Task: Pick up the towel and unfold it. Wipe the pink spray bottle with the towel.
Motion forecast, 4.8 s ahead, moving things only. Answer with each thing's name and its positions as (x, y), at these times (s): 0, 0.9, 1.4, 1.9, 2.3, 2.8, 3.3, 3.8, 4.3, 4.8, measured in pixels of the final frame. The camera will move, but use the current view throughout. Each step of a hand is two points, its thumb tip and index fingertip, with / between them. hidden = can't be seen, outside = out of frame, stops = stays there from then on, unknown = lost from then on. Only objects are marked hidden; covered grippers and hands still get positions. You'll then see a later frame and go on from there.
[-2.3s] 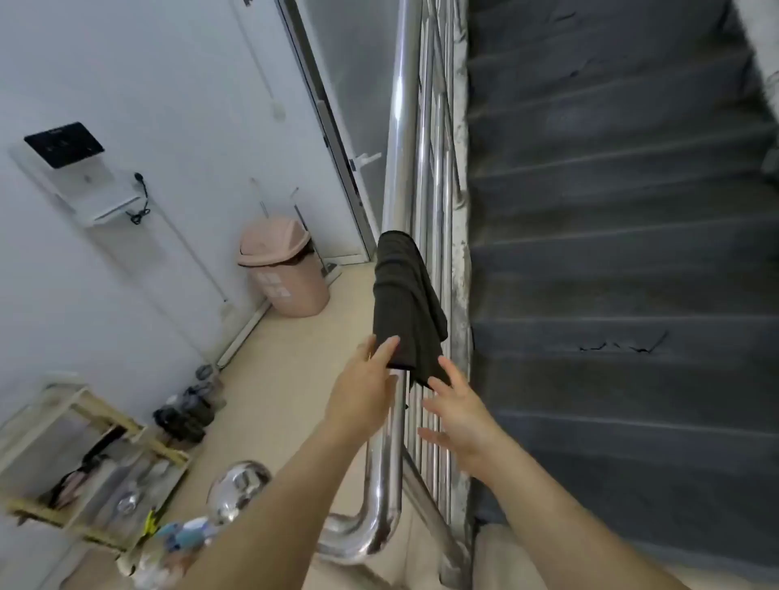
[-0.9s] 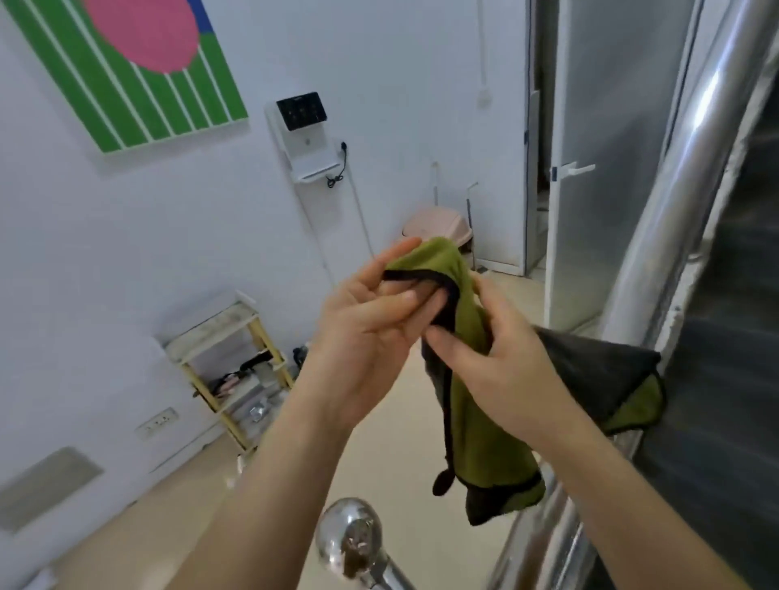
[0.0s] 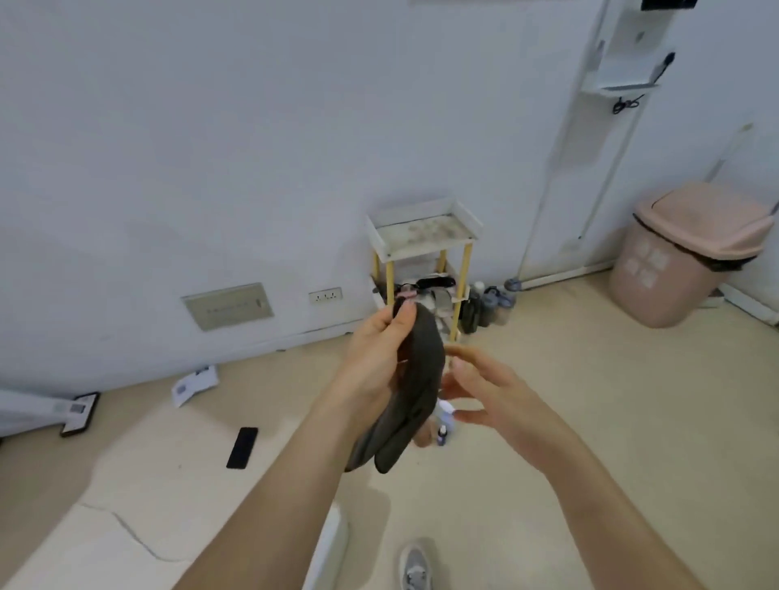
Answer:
dark gray and green towel: (414, 383) (421, 226) (414, 294) (425, 386) (447, 408) (419, 379) (371, 422) (379, 445) (396, 450) (402, 446)
left hand: (412, 301)/(431, 314) (384, 193)/(388, 197) (402, 273)/(403, 273) (427, 371)/(436, 368) (450, 393)/(445, 404) (417, 356)/(416, 360) (390, 404)/(394, 401) (391, 434)/(384, 439) (423, 420)/(425, 417) (410, 401)/(413, 404)
right hand: (441, 364)/(431, 354) (459, 236)/(450, 228) (437, 284)/(431, 286) (435, 359)/(431, 358) (454, 386)/(454, 382) (454, 373)/(450, 375) (396, 397)/(395, 392) (407, 444)/(397, 439) (423, 455)/(416, 448) (428, 448)/(422, 440)

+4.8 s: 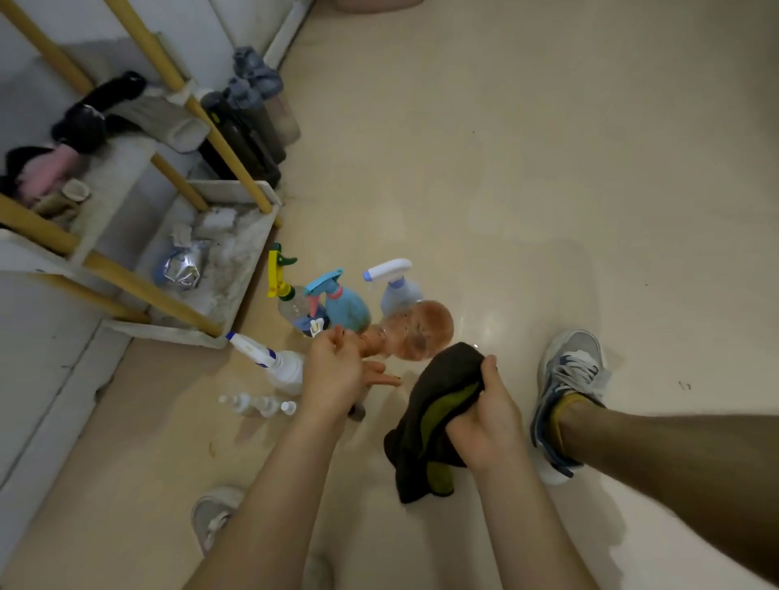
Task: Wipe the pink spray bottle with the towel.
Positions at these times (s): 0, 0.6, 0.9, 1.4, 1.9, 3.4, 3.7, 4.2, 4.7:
dark gray and green towel: (435, 416) (385, 459) (328, 468) (350, 413) (413, 410) (320, 482) (352, 554) (313, 580) (311, 500)
pink spray bottle: (402, 335) (350, 315) (343, 328) (319, 322) (390, 303) (368, 322) (354, 315) (354, 350) (402, 302)
left hand: (349, 332)/(358, 332) (319, 429)/(339, 391) (294, 412)/(320, 388) (238, 410)/(239, 363) (350, 516)/(367, 389) (351, 421)/(269, 309) (348, 409)/(290, 327) (194, 327)/(300, 346) (258, 362)/(318, 335)
right hand: (483, 355)/(447, 358) (351, 370)/(339, 359) (335, 327)/(282, 380) (339, 302)/(347, 239) (341, 296)/(409, 267) (290, 415)/(326, 325) (182, 466)/(316, 310) (268, 544)/(298, 350) (304, 431)/(364, 288)

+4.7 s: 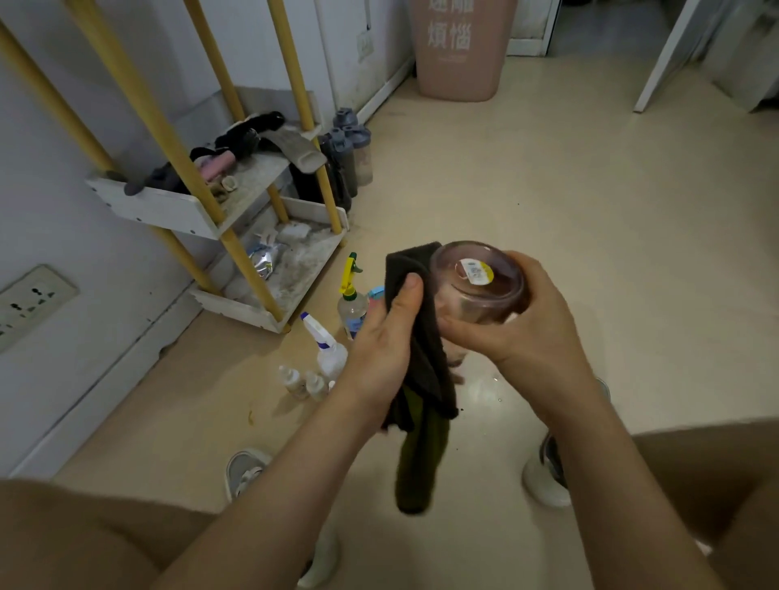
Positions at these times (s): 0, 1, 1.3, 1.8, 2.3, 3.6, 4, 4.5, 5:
dark gray and green towel: (422, 371) (416, 340) (443, 419) (377, 303) (366, 395) (376, 333) (425, 327) (422, 340) (391, 414)
pink spray bottle: (475, 290) (456, 293) (418, 286) (402, 339) (402, 352) (387, 276) (442, 243) (470, 269) (406, 296)
left hand: (429, 270)/(436, 282) (429, 283)/(448, 276) (388, 257)/(430, 276) (417, 288)/(405, 275) (414, 284)/(415, 282) (317, 209)/(348, 212) (467, 294)/(420, 228) (449, 347)/(451, 259) (431, 272)/(385, 260)
right hand: (430, 325)/(475, 255) (452, 286)/(473, 264) (412, 355)/(427, 253) (416, 342)/(399, 301) (398, 342)/(397, 311) (398, 346)/(414, 282) (463, 290)/(432, 281) (435, 303)/(439, 277) (385, 335)/(397, 308)

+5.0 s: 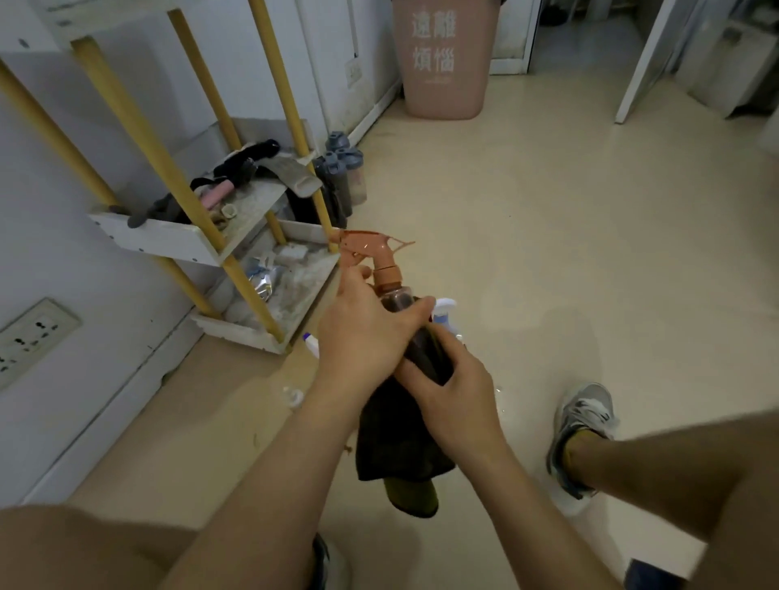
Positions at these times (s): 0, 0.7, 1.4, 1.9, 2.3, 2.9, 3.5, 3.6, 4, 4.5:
dark gray and green towel: (399, 432) (424, 410) (380, 399) (406, 434) (420, 369) (430, 446) (419, 397) (447, 342) (423, 448) (421, 311)
pink spray bottle: (408, 316) (324, 303) (312, 293) (341, 311) (374, 280) (335, 305) (375, 304) (381, 292) (367, 306) (378, 291)
left hand: (431, 292)/(386, 282) (281, 204)/(298, 209) (321, 218)/(318, 259) (307, 191)/(337, 229) (405, 248)/(380, 243) (358, 267)/(348, 227) (366, 259)/(366, 254) (367, 245)/(370, 251) (384, 250)/(375, 241) (388, 275)/(406, 264)
right hand: (390, 355)/(400, 328) (432, 354)/(412, 339) (369, 322)/(378, 245) (375, 406)/(369, 316) (364, 358)/(394, 271) (405, 396)/(375, 302) (422, 316)/(419, 292) (399, 330)/(435, 278) (396, 318)/(373, 318) (384, 289)/(373, 251)

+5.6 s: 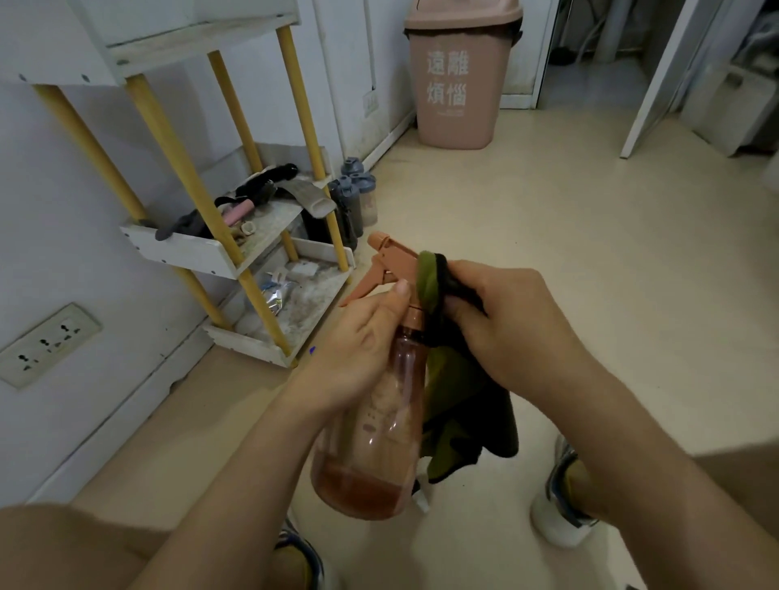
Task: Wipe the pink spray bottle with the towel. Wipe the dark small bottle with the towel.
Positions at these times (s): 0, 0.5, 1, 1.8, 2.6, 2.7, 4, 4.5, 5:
dark gray and green towel: (460, 389) (465, 412) (454, 391) (424, 471) (435, 376) (433, 391) (555, 262) (558, 348) (551, 399)
pink spray bottle: (383, 401) (358, 412) (366, 380) (355, 343) (358, 335) (362, 344) (614, 245) (590, 289) (586, 311)
left hand: (408, 278)/(424, 323) (408, 295)/(411, 350) (377, 264)/(408, 295) (334, 243)/(387, 259) (352, 275)/(367, 295) (362, 282)/(375, 294) (553, 185)/(524, 232) (553, 276)/(548, 292) (540, 316)/(553, 318)
right hand: (444, 295)/(423, 294) (446, 314)/(434, 315) (448, 309)/(434, 325) (371, 446)/(369, 344) (414, 416)/(429, 315) (404, 427)/(418, 321) (535, 215)/(484, 249) (611, 324)/(576, 336) (585, 398)/(586, 405)

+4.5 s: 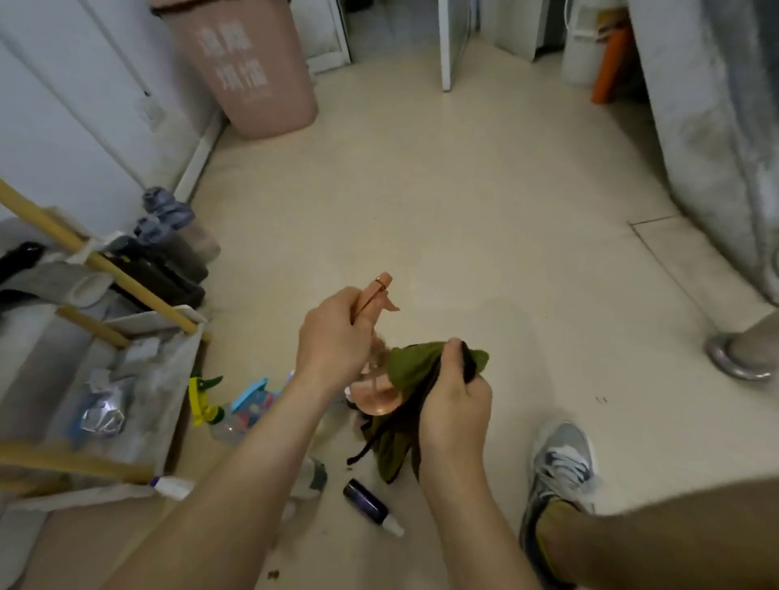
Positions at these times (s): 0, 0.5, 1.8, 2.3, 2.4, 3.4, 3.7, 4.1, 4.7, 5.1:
dark gray and green towel: (408, 395) (449, 408) (411, 425) (321, 403) (293, 425) outside outside outside outside outside
pink spray bottle: (374, 365) (437, 312) (389, 314) stops
small dark bottle with blue label: hidden (386, 387) (360, 392) (231, 383) (165, 415) outside hidden hidden hidden outside
left hand: (381, 293)/(384, 313) (412, 310)/(425, 307) (350, 390)/(350, 389) (192, 420)/(182, 400) (146, 447)/(122, 429) outside/(107, 520) (40, 532)/(73, 538) outside outside outside
right hand: (455, 337)/(421, 372) (480, 391)/(483, 396) (410, 429)/(409, 422) (338, 363)/(310, 344) (315, 362)/(290, 332) (7, 537)/(17, 497) (5, 482)/(69, 459) outside unknown

